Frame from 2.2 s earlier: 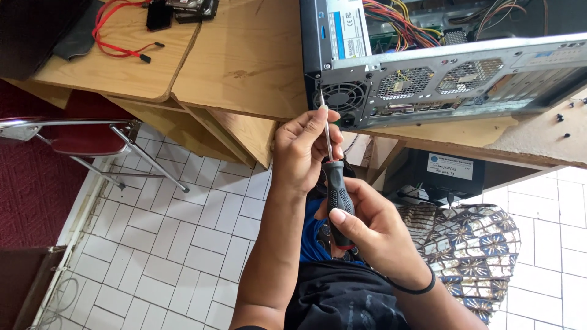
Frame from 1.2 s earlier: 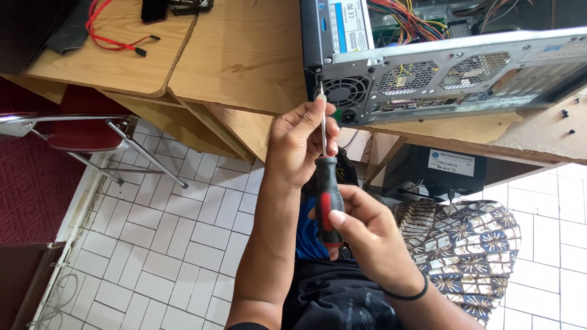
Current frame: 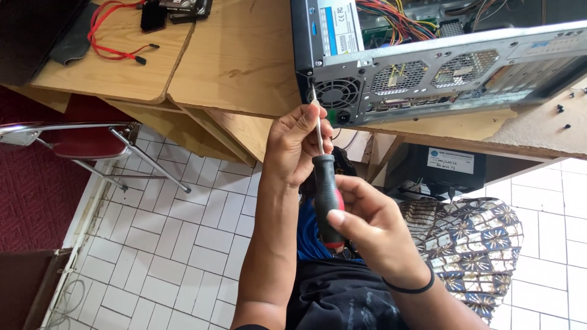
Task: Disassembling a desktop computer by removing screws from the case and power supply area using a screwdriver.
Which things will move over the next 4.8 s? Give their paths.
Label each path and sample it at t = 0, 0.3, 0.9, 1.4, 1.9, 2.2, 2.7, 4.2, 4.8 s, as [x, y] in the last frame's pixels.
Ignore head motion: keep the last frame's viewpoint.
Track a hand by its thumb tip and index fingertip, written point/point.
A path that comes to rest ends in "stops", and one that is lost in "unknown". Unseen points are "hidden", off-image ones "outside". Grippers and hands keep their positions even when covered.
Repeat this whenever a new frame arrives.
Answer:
black and red screwdriver: [325, 178] [331, 176] [333, 173] [335, 173] [331, 174] [333, 172] [340, 172] [326, 173] [334, 171]
left hand: [314, 109]/[326, 115] [318, 114]/[330, 120] [318, 121]/[334, 130] [317, 157]/[354, 155] [324, 154]/[340, 162] [321, 169]/[343, 155] [331, 170]/[353, 156] [317, 166]/[324, 158] [325, 164]/[341, 152]
right hand: [330, 215]/[322, 184] [341, 212]/[329, 178] [348, 203]/[326, 182] [352, 203]/[326, 190] [335, 218]/[324, 190] [350, 210]/[328, 192] [349, 206]/[336, 217] [321, 233]/[327, 189] [343, 210]/[338, 235]

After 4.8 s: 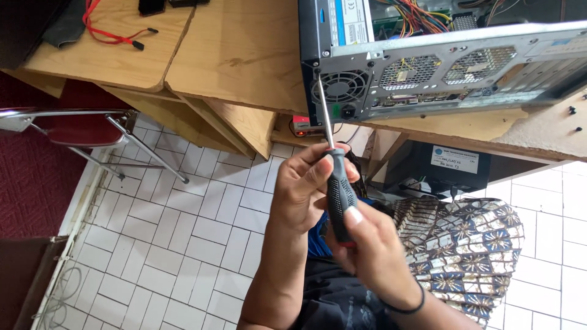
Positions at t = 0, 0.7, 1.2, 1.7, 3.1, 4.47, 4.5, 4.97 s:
black and red screwdriver: [338, 171] [340, 169] [339, 164] [338, 170] [323, 165] [339, 165] [339, 164] [523, 227]
right hand: [346, 213]/[340, 238] [332, 212]/[340, 173] [330, 198]/[340, 161] [346, 174]/[314, 155] [311, 161]/[299, 165] [349, 139]/[319, 137] [349, 139]/[320, 138] [508, 219]/[509, 205]

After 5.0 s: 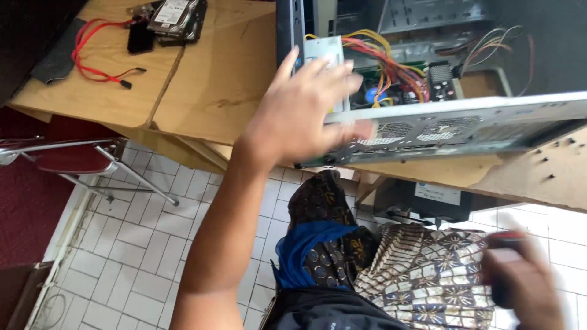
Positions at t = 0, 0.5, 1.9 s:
black and red screwdriver: [503, 261] outside outside
left hand: [371, 133]/[362, 82] [337, 128]/[349, 108] [431, 226]/[419, 217]
right hand: [488, 256]/[488, 240] outside [466, 229]/[477, 231]

